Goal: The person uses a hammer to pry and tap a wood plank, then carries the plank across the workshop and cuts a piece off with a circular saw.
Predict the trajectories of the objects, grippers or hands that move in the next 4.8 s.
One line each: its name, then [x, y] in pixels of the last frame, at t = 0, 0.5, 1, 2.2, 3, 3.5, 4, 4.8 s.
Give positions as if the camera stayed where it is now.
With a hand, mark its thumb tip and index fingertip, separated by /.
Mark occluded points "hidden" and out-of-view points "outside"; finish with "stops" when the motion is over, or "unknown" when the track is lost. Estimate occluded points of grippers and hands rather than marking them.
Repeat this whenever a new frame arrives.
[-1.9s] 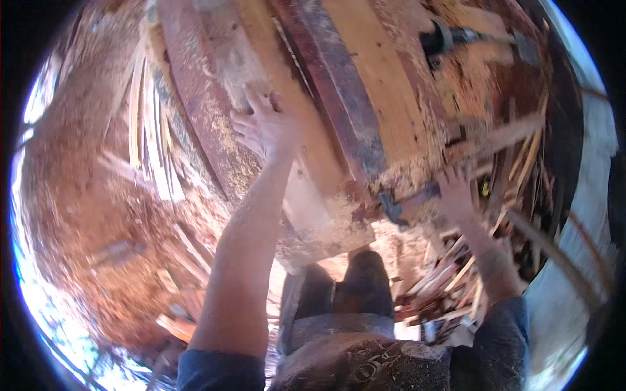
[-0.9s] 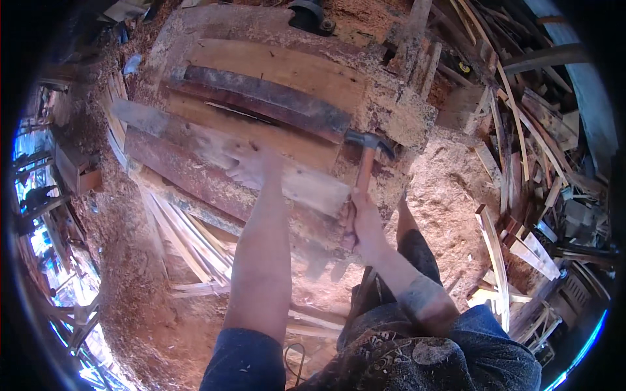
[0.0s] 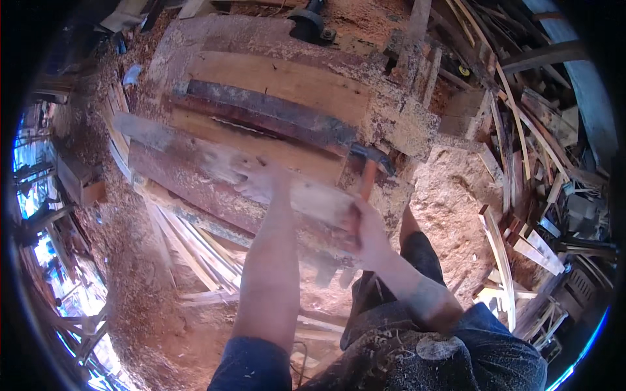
claw hammer with wooden handle: [368, 179] [395, 136] [404, 143] [405, 146] [419, 143] [416, 125] stops
right hand: [363, 197]/[357, 214] [389, 147]/[379, 157] [402, 156]/[394, 171] [400, 156]/[396, 171] [423, 169]/[430, 175] [364, 34]/[351, 17] [324, 4]/[317, 1] [422, 99]/[420, 83]

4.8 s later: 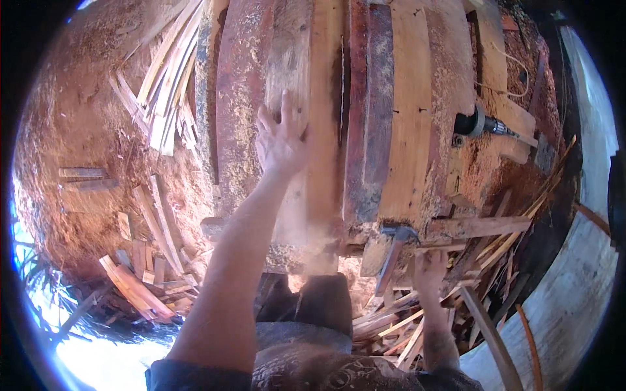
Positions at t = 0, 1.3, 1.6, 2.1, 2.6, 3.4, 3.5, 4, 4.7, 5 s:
claw hammer with wooden handle: [392, 256] [486, 108] [455, 72] [456, 82] [456, 80] [446, 82] stops
pale grey wooden plank: [288, 93] [287, 77] [287, 80] [289, 79] [290, 79] [286, 79] [279, 82] [281, 95] [289, 80] [290, 81]
right hand: [418, 254]/[432, 247] [484, 116]/[477, 127] [459, 72]/[453, 83] [457, 84]/[451, 93] [459, 78]/[453, 90] [497, 142]/[503, 129] [492, 134]/[496, 120] [483, 125]/[485, 115] [436, 124]/[453, 122] [445, 115]/[454, 110]

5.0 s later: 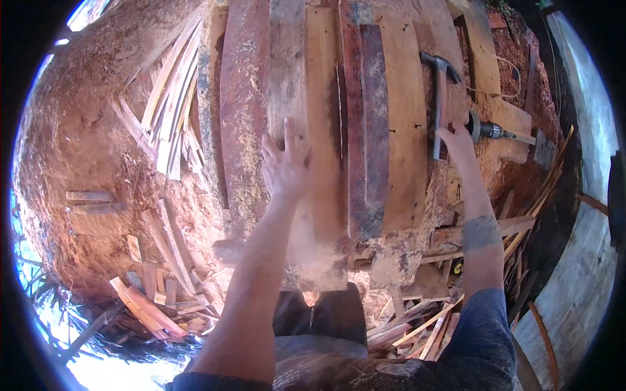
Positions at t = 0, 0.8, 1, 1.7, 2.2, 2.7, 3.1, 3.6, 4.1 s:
claw hammer with wooden handle: [440, 95] [447, 102] [443, 85] [443, 82] [441, 83] [439, 82] [443, 82] [434, 44] [423, 42]
pale grey wooden plank: [288, 108] [286, 109] [284, 105] [287, 98] [286, 99] [287, 99] [290, 97] [296, 91] [290, 94]
right hand: [439, 126]/[448, 119] [447, 107]/[443, 120] [439, 99]/[440, 107] [451, 84]/[449, 98] [444, 83]/[441, 95] [438, 84]/[434, 98] [443, 85]/[436, 95] [438, 59]/[452, 65] [429, 68]/[442, 68]

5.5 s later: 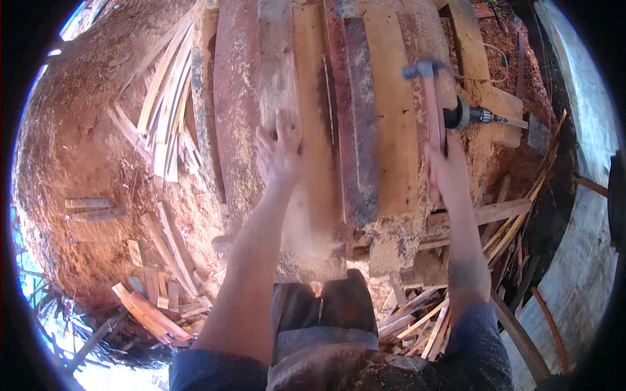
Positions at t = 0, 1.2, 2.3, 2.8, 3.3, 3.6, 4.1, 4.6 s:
claw hammer with wooden handle: [431, 102] [340, 301] [251, 187] [348, 242] [328, 231] [323, 230] [368, 209] [329, 246]
pale grey wooden plank: [279, 96] [256, 141] [255, 144] [293, 148] [281, 158] [278, 159] [269, 169] [281, 171]
left hand: [301, 141]/[274, 112] [245, 271]/[245, 265] [293, 230]/[297, 223] [292, 226]/[298, 219] [282, 239]/[284, 225] [291, 234]/[294, 223] [286, 236]/[292, 229] [284, 236]/[291, 231]
right hand: [426, 143]/[430, 142] [334, 312]/[341, 295] [238, 199]/[248, 194] [338, 196]/[341, 195] [238, 267]/[247, 259] [259, 272]/[267, 265] [341, 183]/[344, 179] [257, 285]/[265, 281]

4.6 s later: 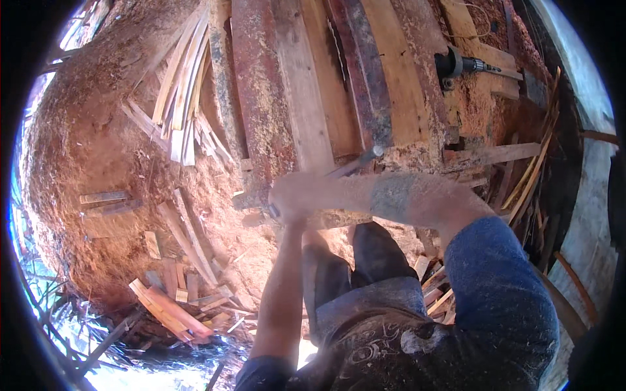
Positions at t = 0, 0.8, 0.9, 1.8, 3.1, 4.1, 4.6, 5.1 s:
claw hammer with wooden handle: [351, 166] [339, 163] [337, 162] [379, 196] [370, 144] [291, 93] [353, 148] [375, 140]
pale grey wooden plank: [302, 86] [298, 94] [295, 92] [303, 52] [282, 55] [305, 53] [302, 48] [283, 40]
left hand: [305, 182]/[311, 179] [309, 185]/[314, 182] [308, 184]/[312, 182] [308, 159]/[313, 156] [292, 159]/[298, 154] [318, 161]/[319, 161] [319, 169]/[323, 166] [247, 112]/[267, 108]
right hand: [280, 215]/[288, 212] [309, 247]/[302, 241] [317, 243]/[311, 237] [366, 216]/[372, 211] [344, 146]/[360, 132] [289, 101]/[290, 97] [335, 158]/[344, 157] [371, 117]/[380, 121]

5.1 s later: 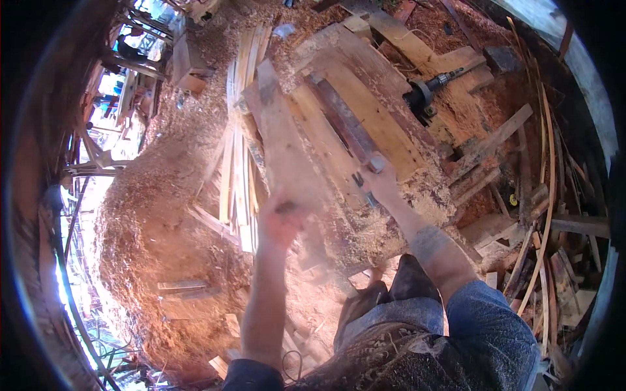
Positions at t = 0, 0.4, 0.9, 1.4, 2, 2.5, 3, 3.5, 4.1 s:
claw hammer with wooden handle: [368, 181] [375, 203] [372, 218] [383, 214] [309, 230] [279, 259] [306, 237] [299, 306] [303, 294]
pale grey wooden plank: [285, 145] [283, 182] [299, 192] [309, 196] [304, 215] [302, 221] [294, 221] [288, 230] [276, 238]
left hand: [280, 188]/[293, 184] [306, 280]/[299, 282] [334, 298]/[320, 291] [326, 282]/[320, 279] [316, 291]/[317, 297] [315, 294]/[316, 299] [314, 297]/[314, 302] [309, 299]/[309, 301] [305, 304]/[307, 305]
right hand: [358, 167]/[365, 167] [382, 210]/[386, 200] [385, 228]/[388, 221] [378, 223]/[384, 226] [306, 261]/[313, 254] [267, 272]/[280, 274] [319, 256]/[335, 249] [291, 324]/[298, 307] [313, 301]/[322, 291]

